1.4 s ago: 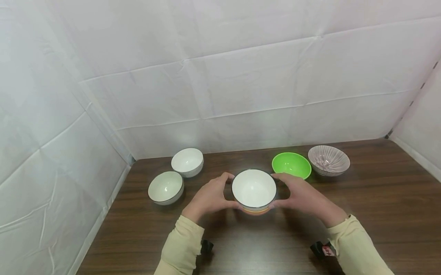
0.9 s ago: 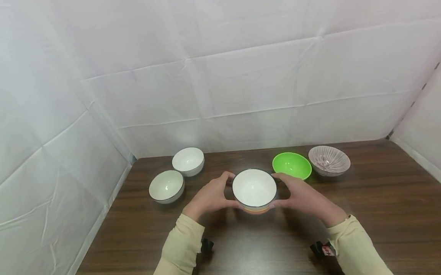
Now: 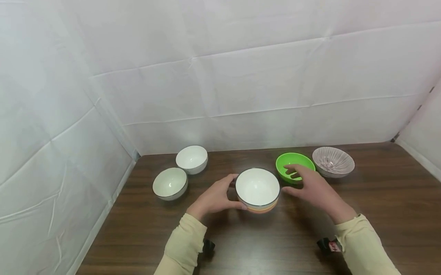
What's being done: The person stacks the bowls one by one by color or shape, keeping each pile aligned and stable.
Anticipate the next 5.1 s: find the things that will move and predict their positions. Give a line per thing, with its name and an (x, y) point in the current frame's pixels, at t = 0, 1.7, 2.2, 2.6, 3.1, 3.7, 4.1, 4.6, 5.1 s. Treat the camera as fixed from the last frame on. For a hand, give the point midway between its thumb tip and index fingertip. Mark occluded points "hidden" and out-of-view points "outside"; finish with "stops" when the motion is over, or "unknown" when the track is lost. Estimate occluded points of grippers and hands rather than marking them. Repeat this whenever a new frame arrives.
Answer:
bright green bowl: (295, 167) (295, 167) (291, 166) (291, 166) (291, 166) (290, 161) (289, 159) (286, 158) (284, 158)
right hand: (283, 177) (298, 168) (296, 168) (294, 167) (294, 166) (293, 162) (292, 160) (291, 160) (287, 161)

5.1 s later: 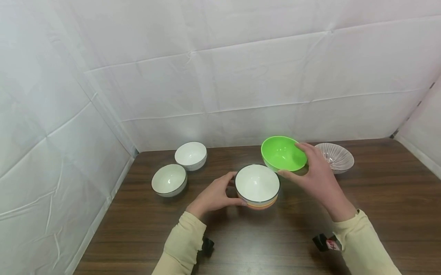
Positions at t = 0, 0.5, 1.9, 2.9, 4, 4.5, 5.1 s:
bright green bowl: (284, 155) (280, 158) (262, 175) (259, 178) (258, 180) stops
left hand: (245, 186) (246, 186) (250, 175) (248, 177) (247, 180) stops
right hand: (287, 158) (283, 161) (268, 174) (265, 177) (264, 180) stops

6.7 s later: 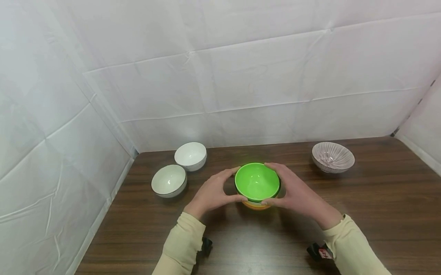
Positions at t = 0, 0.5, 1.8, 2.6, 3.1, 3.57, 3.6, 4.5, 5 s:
right hand: (264, 181) (265, 181) (285, 166) (304, 156) (316, 151) (324, 151) (324, 151) (334, 154) (334, 156)

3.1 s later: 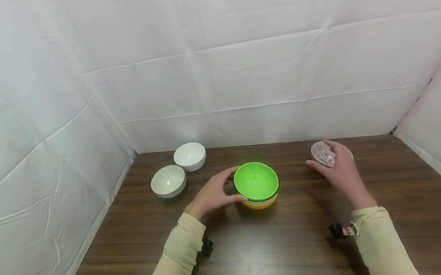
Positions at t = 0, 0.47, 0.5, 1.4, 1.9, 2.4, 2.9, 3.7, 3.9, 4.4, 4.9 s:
purple striped bowl: (331, 156) (331, 156) (331, 156) (331, 156) (332, 156) (331, 156) (331, 156) (324, 154) (321, 153) (311, 152) (303, 153)
right hand: (315, 150) (322, 150) (323, 150) (333, 152) (333, 155) (332, 156) (332, 156) (326, 152) (323, 152) (313, 151) (306, 151)

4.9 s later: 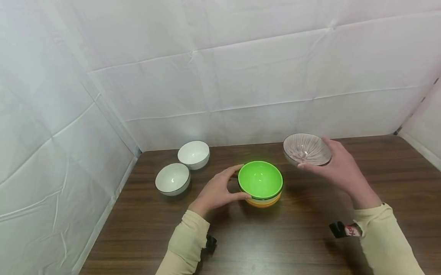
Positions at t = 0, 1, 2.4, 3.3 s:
purple striped bowl: (307, 151) (285, 158) (262, 176) hidden
right hand: (310, 150) (289, 157) (267, 174) unknown

